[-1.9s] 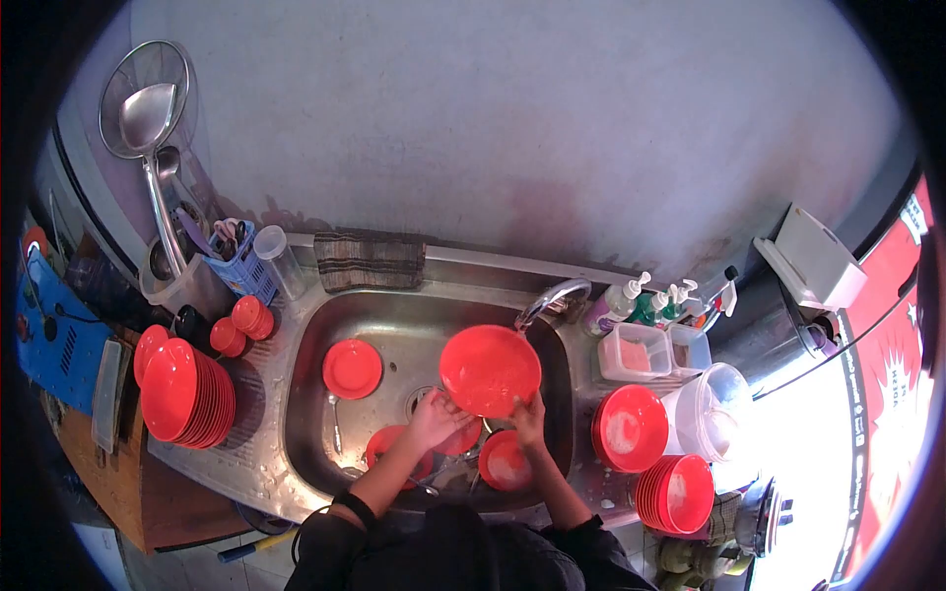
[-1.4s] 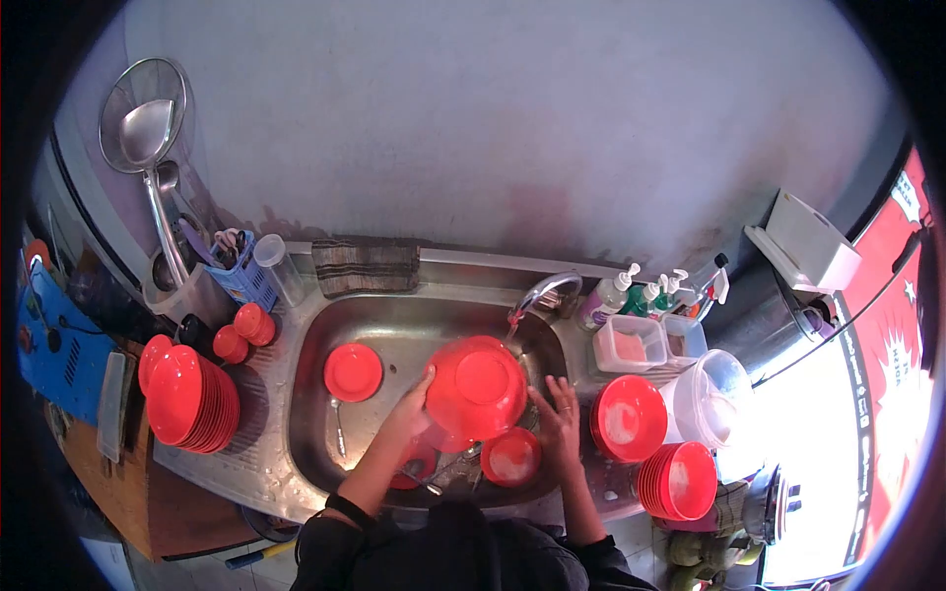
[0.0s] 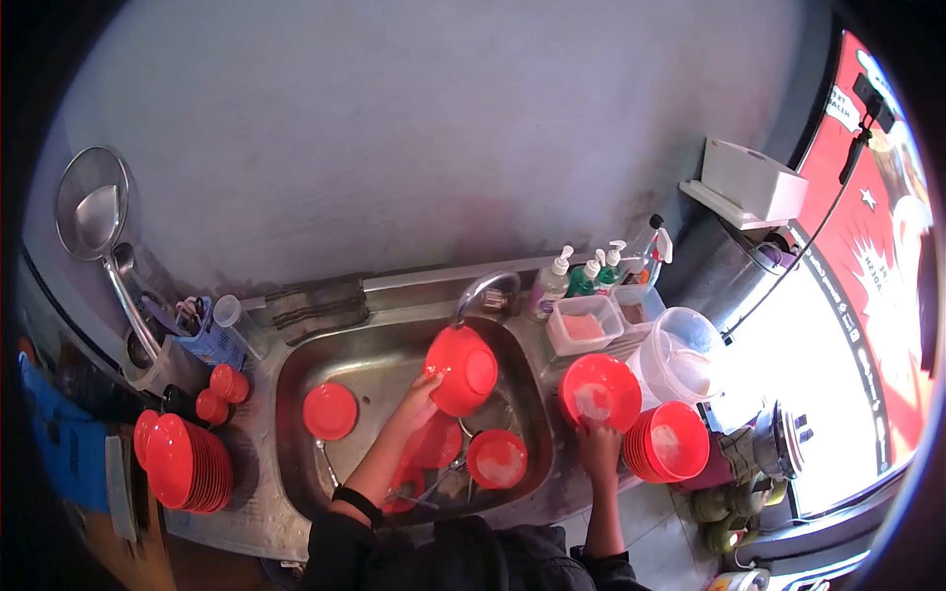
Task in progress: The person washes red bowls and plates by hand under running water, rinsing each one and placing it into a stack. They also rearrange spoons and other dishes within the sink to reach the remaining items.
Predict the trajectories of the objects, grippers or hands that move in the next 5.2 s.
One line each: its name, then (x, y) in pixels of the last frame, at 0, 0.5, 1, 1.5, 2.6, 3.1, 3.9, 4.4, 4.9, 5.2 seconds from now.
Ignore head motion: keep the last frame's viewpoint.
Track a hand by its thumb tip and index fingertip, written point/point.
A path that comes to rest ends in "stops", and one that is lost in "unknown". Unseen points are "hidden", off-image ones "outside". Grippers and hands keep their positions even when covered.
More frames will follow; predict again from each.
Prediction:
red plastic bowl: (461, 371) (370, 425) (209, 421) (161, 458) stops
red plastic bowl: (600, 393) (598, 396) (604, 389) (509, 391) (456, 358) (466, 367) (440, 358) (453, 366) (448, 369) (456, 355)
left hand: (438, 373)/(448, 366) (384, 445)/(390, 438) (224, 479)/(217, 468) (184, 492)/(172, 481) (367, 401)/(360, 385) (433, 375)/(439, 367) (427, 406)/(441, 389) (391, 390)/(400, 394) (385, 394)/(404, 398) (389, 401)/(409, 403)
right hand: (582, 431)/(585, 421) (583, 428)/(586, 415) (596, 414)/(601, 407) (535, 430)/(536, 422) (499, 355)/(480, 348) (510, 355)/(486, 353) (465, 371)/(462, 355) (477, 383)/(486, 357) stops

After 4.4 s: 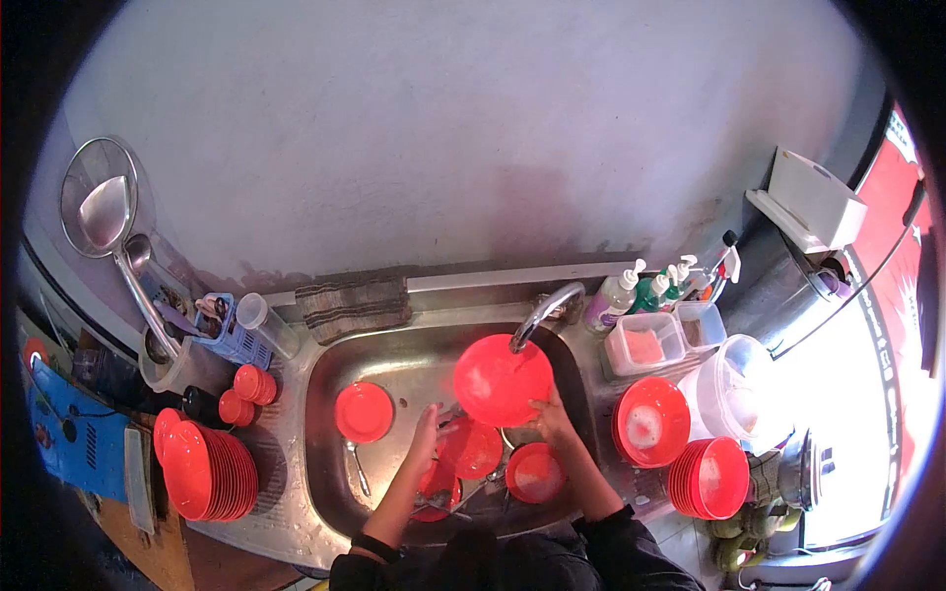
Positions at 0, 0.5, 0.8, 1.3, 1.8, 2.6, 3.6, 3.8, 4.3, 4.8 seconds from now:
red plastic bowl: (503, 380) (499, 384) (508, 368) (505, 374) (494, 408) (497, 378) (515, 363) (517, 370) (485, 401) (439, 428)
left hand: (434, 404)/(442, 405) (426, 406)/(446, 408) (430, 412)/(451, 413) (434, 417)/(460, 418) (447, 417)/(472, 417) (478, 381)/(490, 373) (486, 346)/(506, 345) (482, 348)/(503, 349) (489, 409)/(486, 397) (405, 430)/(412, 427)
right hand: (528, 401)/(539, 371) (528, 404)/(537, 373) (527, 397)/(543, 368) (527, 405)/(544, 371) (525, 437)/(534, 399) (599, 452)/(593, 438) (631, 460)/(633, 450) stops

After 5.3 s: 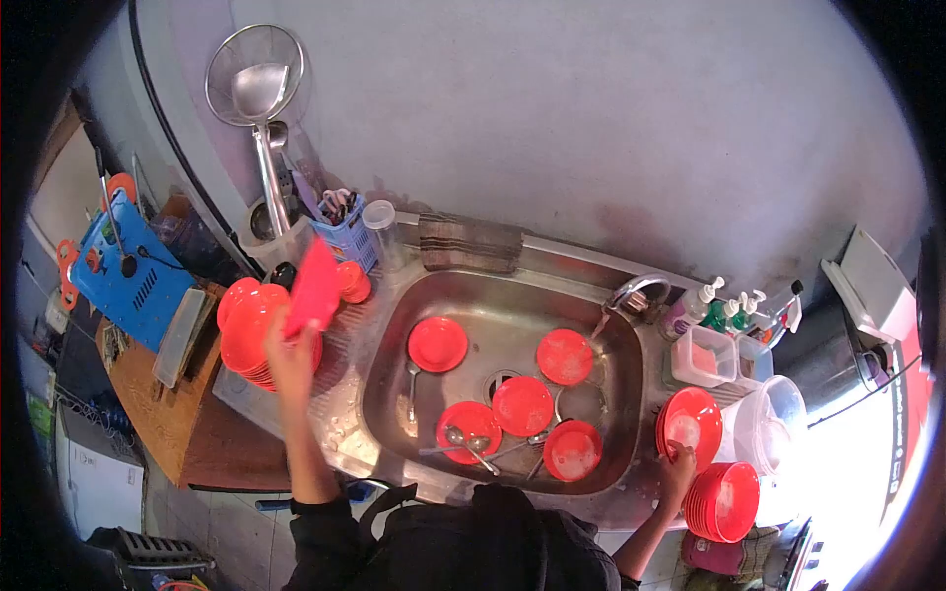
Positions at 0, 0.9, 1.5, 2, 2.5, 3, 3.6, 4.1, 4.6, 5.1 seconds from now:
red plastic bowl: (312, 290) (242, 315) (250, 322) stops
red plastic bowl: (692, 428) (694, 427) (687, 413) (587, 373) (593, 344) (580, 330) (612, 351) (570, 346) (574, 337) (572, 331)
left hand: (315, 321)/(299, 307) (260, 339)/(253, 322) (291, 337)/(284, 315) (523, 374)/(526, 364) (563, 349)/(553, 331) (553, 337)/(558, 336) (584, 354)/(587, 358) (546, 328)/(552, 329) (553, 338)/(559, 333) (550, 336)/(567, 336)
right hand: (667, 456)/(674, 443) (668, 454)/(671, 444) (667, 456)/(671, 445) (614, 392)/(612, 382) (622, 372)/(616, 362) (622, 346)/(603, 332) (631, 368)/(610, 355) (611, 349)/(595, 340) (612, 343)/(612, 330) (573, 377)/(577, 348)

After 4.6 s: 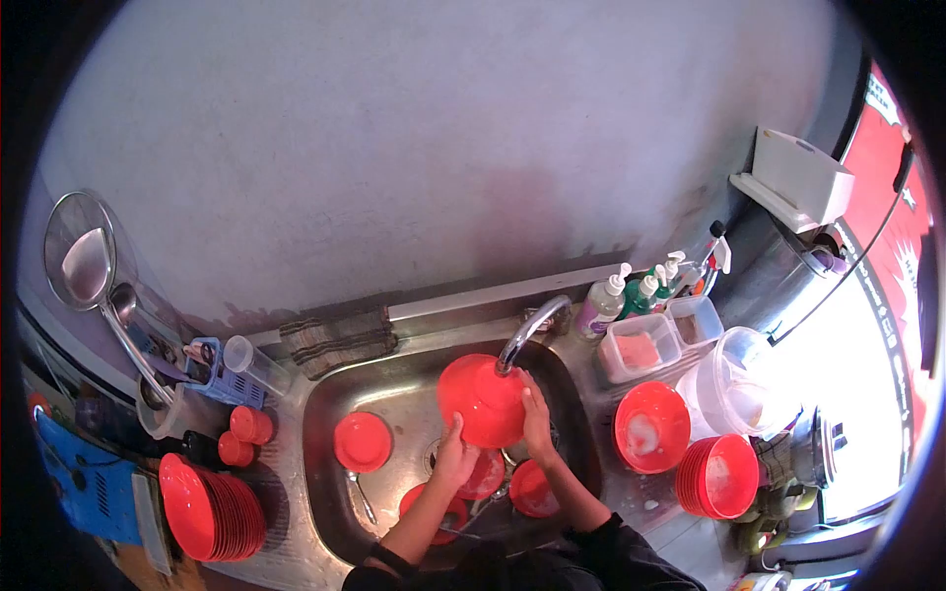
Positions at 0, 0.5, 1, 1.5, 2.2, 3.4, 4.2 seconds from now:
red plastic bowl: (483, 400) (477, 398) (499, 408) (489, 404) (489, 421) (500, 386) (475, 465)
left hand: (459, 415)/(466, 401) (456, 412)/(475, 401) (494, 459)/(498, 442) (436, 430)/(440, 421) (433, 434)/(462, 437) (419, 431)/(449, 424) (428, 444)/(453, 435)
right hand: (526, 390)/(522, 373) (498, 446)/(489, 419) (530, 429)/(534, 398) (521, 425)/(526, 397) (530, 434)/(537, 399) (519, 411)/(534, 385) (529, 467)/(497, 461)

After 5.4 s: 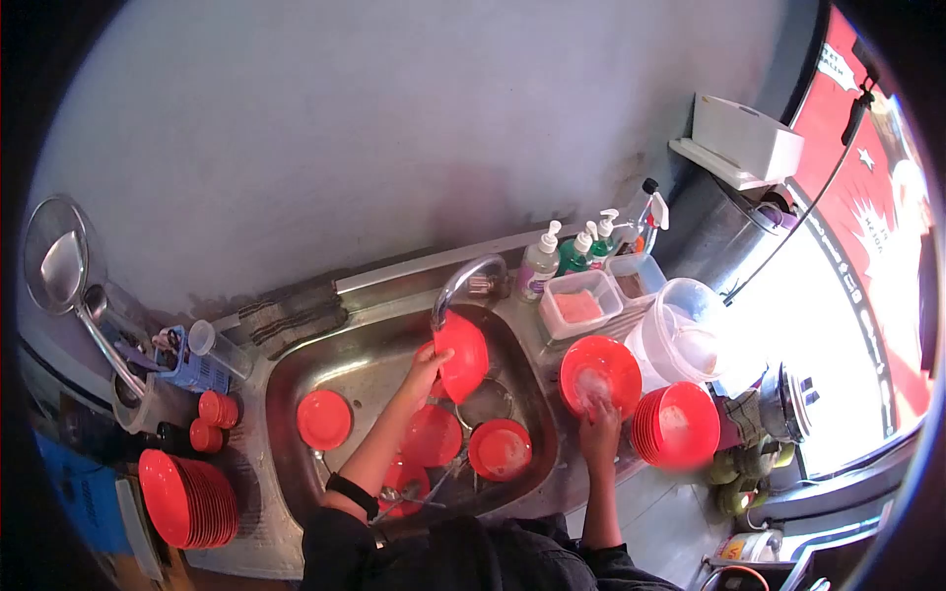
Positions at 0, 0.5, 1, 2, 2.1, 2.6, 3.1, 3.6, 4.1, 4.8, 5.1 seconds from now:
red plastic bowl: (460, 355) (447, 355) (432, 354) (136, 485) (138, 506) (162, 499) stops
red plastic bowl: (600, 378) (600, 378) (601, 378) (599, 378) (601, 375) (599, 383) (599, 383) (584, 369) (456, 349) (445, 358) (458, 349)
left hand: (450, 349)/(457, 343) (427, 355)/(431, 343) (416, 359)/(417, 345) (161, 531)/(151, 514) (162, 543)/(153, 530) (186, 538)/(173, 522) (284, 490)/(268, 461) (403, 452)/(406, 437) (418, 384)/(417, 369) (447, 341)/(447, 323) (410, 326)/(423, 322)
right hand: (589, 409)/(592, 400) (571, 409)/(581, 404) (570, 406)/(579, 406) (569, 407)/(579, 402) (571, 404)/(575, 391) (576, 412)/(575, 395) (578, 410)/(578, 398) (583, 409)/(580, 399) (477, 357)/(477, 344) (468, 360)/(455, 355) (489, 358)/(475, 352)

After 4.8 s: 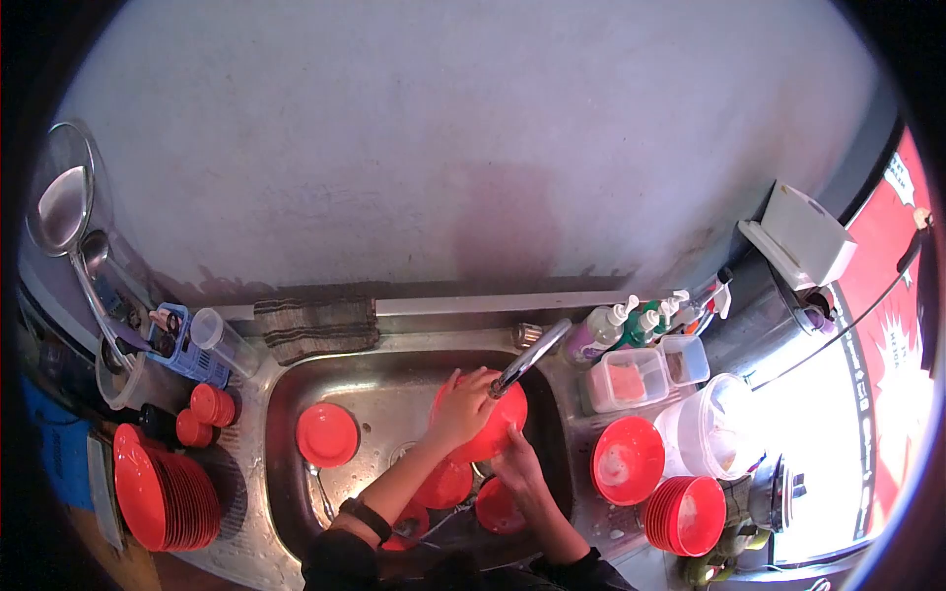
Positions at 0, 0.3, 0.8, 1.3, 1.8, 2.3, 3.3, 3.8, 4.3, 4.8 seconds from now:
red plastic bowl: (485, 414) (499, 405) (497, 405) (481, 412) (471, 418) (508, 387) (481, 423) (472, 433) (471, 476) (455, 459)
left hand: (494, 399)/(497, 380) (453, 371)/(466, 367) (468, 386)/(456, 360) (451, 393)/(464, 391) (489, 468)/(490, 445) (471, 424)/(456, 390) (406, 434)/(429, 432) (425, 435)/(446, 438) (428, 428)/(460, 439) (444, 469)/(435, 456)
right hand: (511, 423)/(497, 414) (533, 425)/(518, 414) (532, 431)/(513, 417) (533, 411)/(516, 402) (507, 435)/(501, 415) (515, 438)/(544, 402) (514, 432)/(515, 411) (494, 455)/(512, 416) (497, 514)/(483, 487) (574, 499)/(582, 475)

